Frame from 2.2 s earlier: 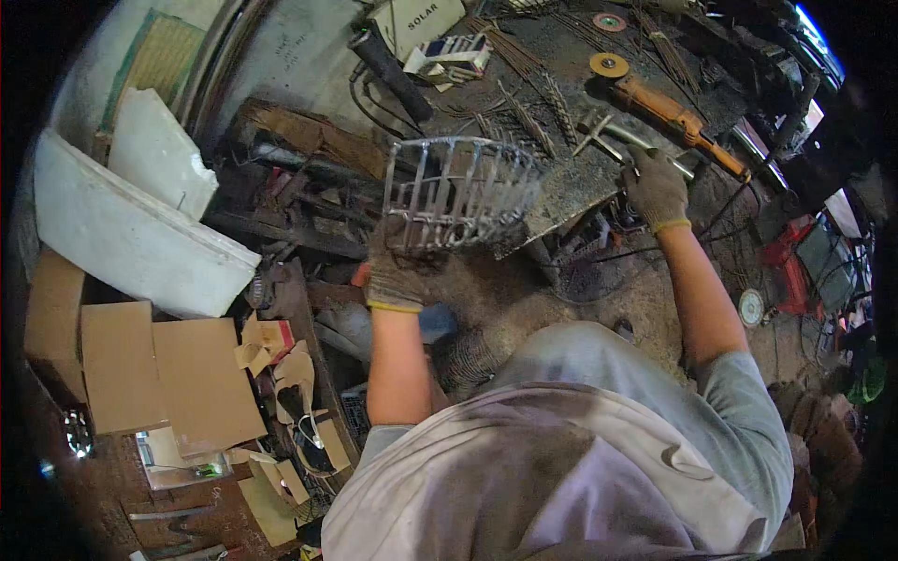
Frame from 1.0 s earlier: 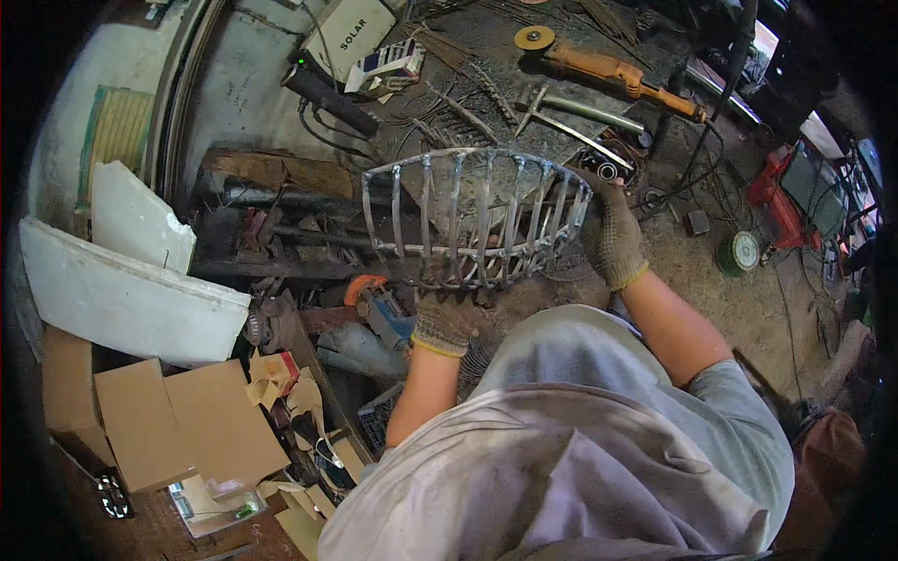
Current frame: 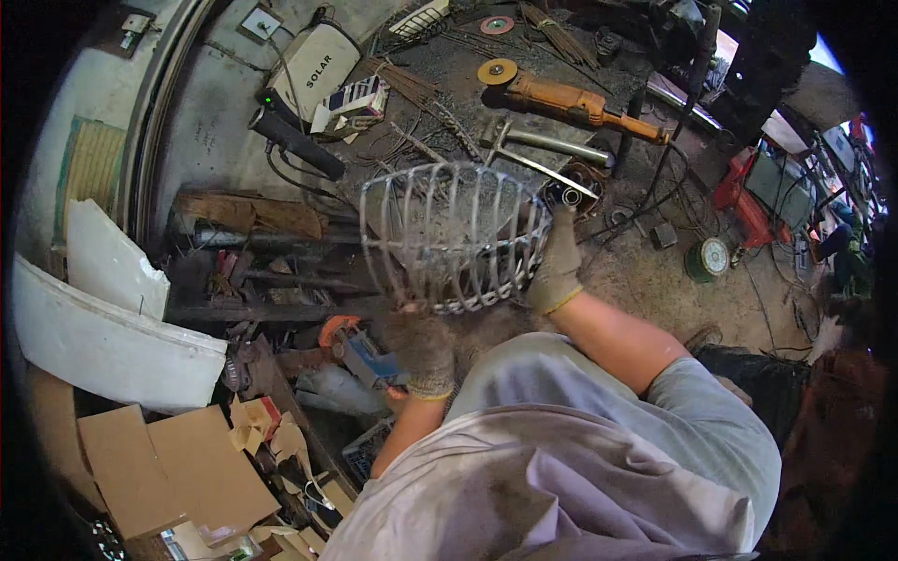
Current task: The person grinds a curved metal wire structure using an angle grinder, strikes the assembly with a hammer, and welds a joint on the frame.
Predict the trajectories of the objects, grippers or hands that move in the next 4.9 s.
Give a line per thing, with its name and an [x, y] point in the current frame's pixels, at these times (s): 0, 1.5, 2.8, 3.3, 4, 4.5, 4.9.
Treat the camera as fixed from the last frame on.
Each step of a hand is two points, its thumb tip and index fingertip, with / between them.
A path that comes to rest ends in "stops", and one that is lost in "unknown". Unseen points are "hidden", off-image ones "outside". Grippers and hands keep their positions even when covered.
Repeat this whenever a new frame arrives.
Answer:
curved metal wire basket: [453, 236] [427, 191] stops
orange angle grinder: [561, 101] [561, 101] [518, 376] [525, 391] [533, 387] [526, 386] [546, 385]
yellow grinding disc: [497, 72] [507, 68] hidden hidden [491, 344] [488, 344] [510, 349]
left hand: [415, 303]/[403, 277] [520, 187]/[499, 166] [513, 356]/[481, 337] [516, 369]/[484, 362] [520, 364]/[502, 349] [521, 366]/[510, 345] [529, 348]/[524, 329]
right hand: [563, 205]/[522, 204] [632, 147]/[628, 138] [477, 325]/[486, 306] [473, 350]/[491, 330] [486, 360]/[485, 335] [512, 353]/[495, 343] [525, 346]/[501, 324]

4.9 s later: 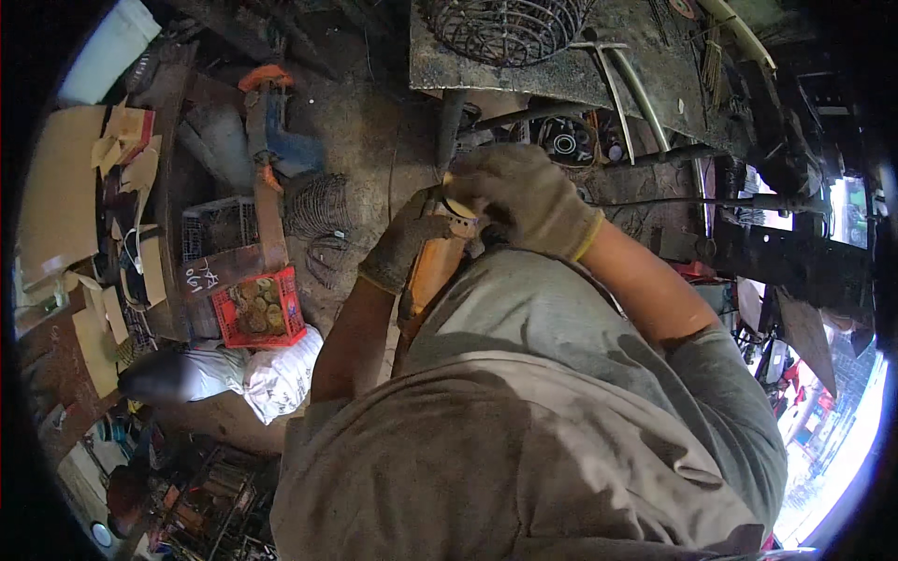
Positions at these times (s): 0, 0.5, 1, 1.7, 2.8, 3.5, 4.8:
orange angle grinder: [435, 266] [436, 265] [442, 253] [449, 234] [492, 267] [498, 275] [425, 295]
yellow grinding disc: [457, 201] [469, 191] [484, 193] [651, 31] outside stops
reddish flap disc: [681, 7] [681, 7] [681, 7] [681, 7] outside hidden [440, 212]
left hand: [450, 217]/[457, 197] [452, 218]/[458, 201] [465, 211]/[473, 200] [455, 205]/[455, 195] [466, 214]/[457, 205] [474, 214]/[468, 201] [409, 232]/[432, 215]
right hand: [472, 211]/[466, 169] [482, 206]/[479, 169] [509, 172]/[497, 145] [663, 34]/[659, 39] outside outside [453, 208]/[467, 216]

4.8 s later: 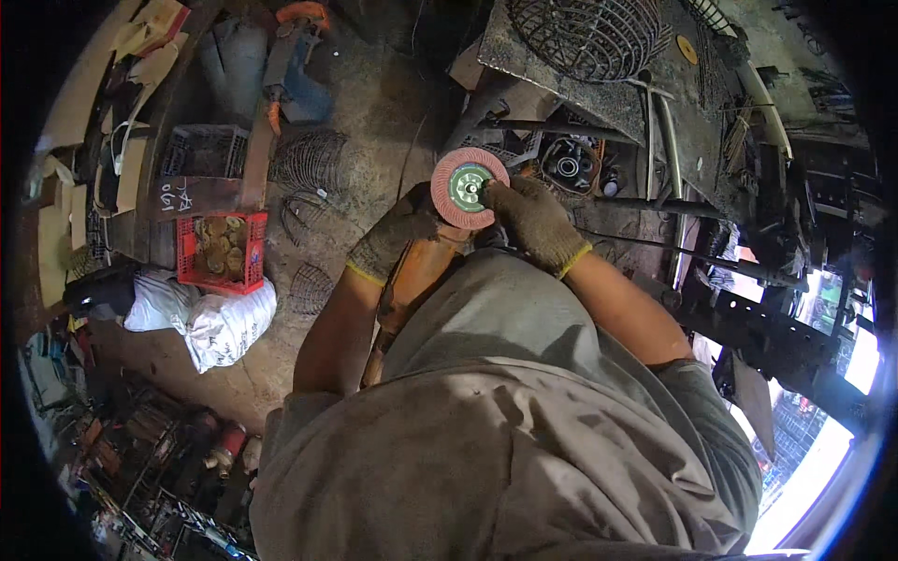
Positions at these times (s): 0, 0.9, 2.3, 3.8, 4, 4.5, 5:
orange angle grinder: [420, 269] [422, 261] [420, 259] [412, 263] [402, 269] [365, 236] [403, 2]
reddish flap disc: [470, 188] [469, 178] [444, 174] [464, 150] [454, 147] [373, 130] outside
left hand: [423, 201]/[449, 191] [459, 195]/[475, 177] [460, 192]/[471, 162] [442, 211]/[428, 163] [429, 213]/[412, 162] [362, 184]/[343, 138] [365, 25]/[403, 6]
right hand: [485, 188]/[487, 201] [485, 209]/[472, 185] [462, 185]/[463, 163] [448, 170]/[460, 134] [440, 167]/[441, 130] [404, 213]/[397, 165] [450, 163]/[483, 113]

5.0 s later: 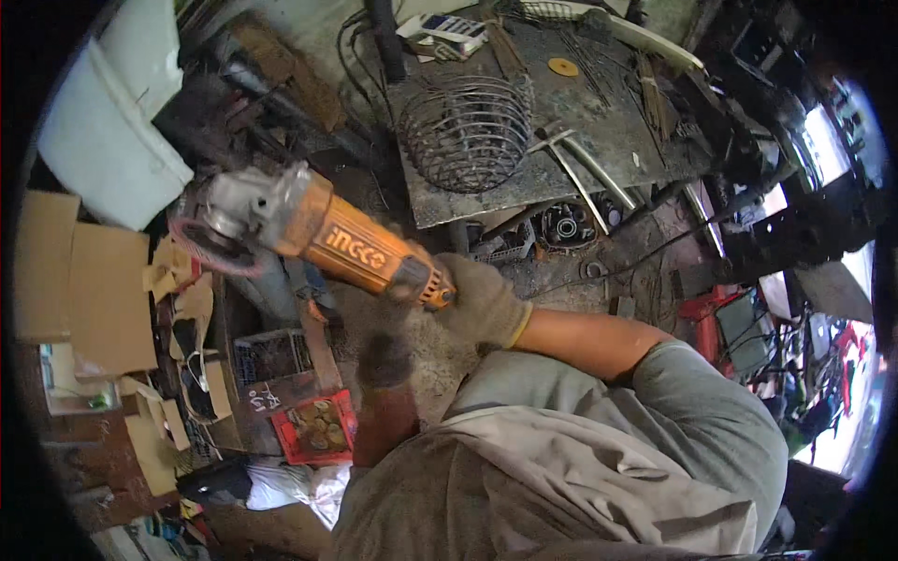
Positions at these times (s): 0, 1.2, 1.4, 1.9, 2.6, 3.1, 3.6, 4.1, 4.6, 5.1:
curved metal wire basket: [464, 133] [464, 133] [464, 133] [478, 135] [448, 143] [415, 155] [432, 155] [435, 173] [409, 172] [394, 166]
orange angle grinder: [334, 236] [630, 180] [641, 196] [626, 240] [579, 243] [540, 247] [538, 244] [528, 278] [516, 262] [505, 256]
reddish flap disc: [217, 245] [600, 96] [634, 117] [655, 161] [555, 197] [512, 206] [514, 204] [500, 244] [484, 227] [471, 220]
left hand: [323, 266]/[338, 231] [654, 238]/[634, 179] [651, 241]/[638, 198] [498, 81]/[482, 60] [430, 86]/[426, 76] [382, 123]/[385, 97] [407, 113]/[400, 101] [434, 115]/[437, 101] [393, 113]/[402, 92] [390, 112]/[381, 111]
right hand: [427, 321]/[431, 273] [644, 208]/[629, 163] [628, 200]/[621, 175] [613, 233]/[633, 214] [548, 275]/[584, 241] [523, 283]/[550, 238] [529, 276]/[562, 232] [522, 309]/[551, 270] [505, 298]/[536, 247] [500, 292]/[522, 248]

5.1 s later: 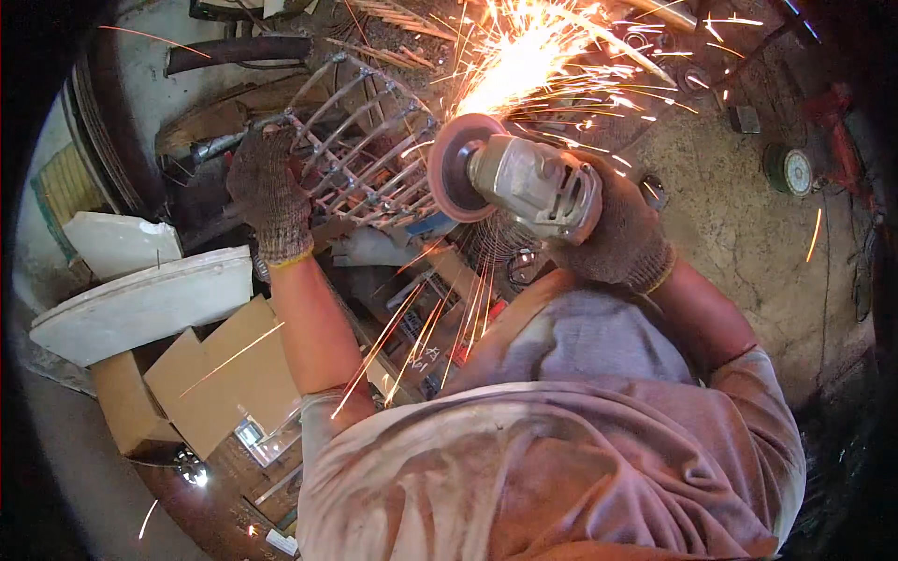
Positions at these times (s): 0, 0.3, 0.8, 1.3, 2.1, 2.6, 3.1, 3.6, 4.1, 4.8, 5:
curved metal wire basket: [362, 143] [358, 148] [358, 154] [360, 145] [350, 156] [340, 169] [346, 164] [354, 159] [363, 153] [360, 161] [357, 162]
orange angle grinder: [540, 187] [537, 184] [537, 184] [538, 193] [529, 164] [517, 178] [516, 184] [522, 184] [527, 185] [530, 173] [530, 169]
reddish flap disc: [467, 167] [462, 170] [462, 172] [467, 174] [449, 159] [442, 181] [435, 183] [448, 169] [451, 172] [452, 168] [450, 162]
left hand: [286, 136]/[283, 135] [281, 139]/[277, 138] [278, 158]/[276, 152] [283, 158]/[277, 149] [251, 166]/[264, 157] [242, 184]/[255, 171] [262, 175]/[261, 169] [279, 162]/[276, 168] [290, 170]/[275, 159] [258, 171]/[277, 178] [258, 178]/[276, 178]
right hand: [550, 242]/[561, 159] [547, 239]/[556, 159] [555, 241]/[558, 156] [556, 252]/[560, 150] [550, 227]/[541, 138] [535, 239]/[516, 143] [538, 241]/[527, 137] [546, 241]/[545, 132] [537, 236]/[539, 140] [548, 226]/[546, 136] [546, 226]/[547, 135]

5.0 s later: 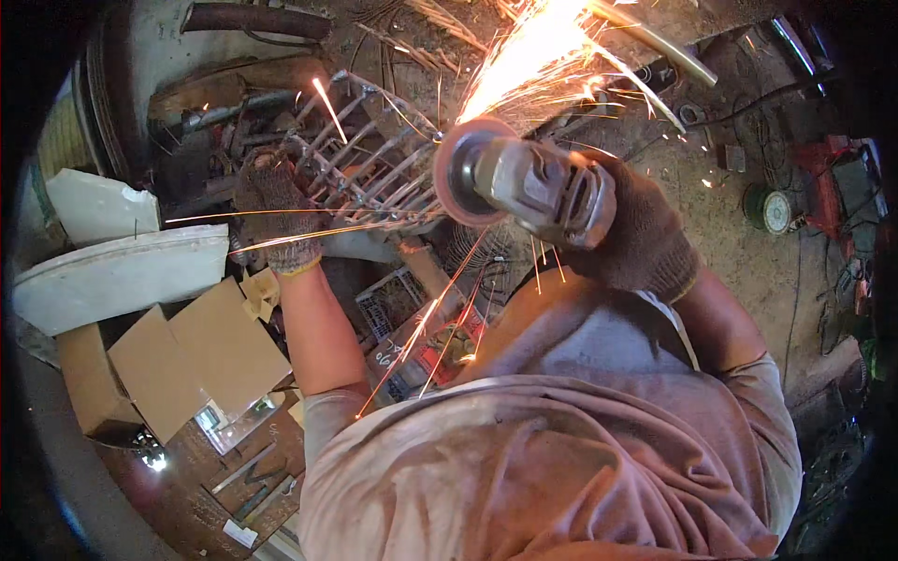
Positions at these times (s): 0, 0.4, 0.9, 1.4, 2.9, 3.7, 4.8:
curved metal wire basket: [365, 154] [365, 155] [346, 163] [344, 163] [353, 160] [340, 179] [346, 166]
orange angle grinder: [550, 189] [554, 182] [532, 179] [523, 176] [529, 176] [520, 193] [511, 208]
reddish flap disc: [476, 171] [481, 173] [455, 180] [443, 172] [448, 171] [448, 202] [436, 190]
left hand: [268, 155]/[282, 159] [268, 143]/[282, 154] [262, 163]/[274, 164] [276, 166]/[273, 163] [264, 155]/[274, 162] [271, 185]/[269, 182] [319, 187]/[284, 171]
right hand: [558, 244]/[570, 161] [564, 246]/[564, 158] [553, 243]/[541, 160] [546, 243]/[538, 152] [548, 244]/[542, 153] [539, 257]/[517, 170] [534, 271]/[539, 161]

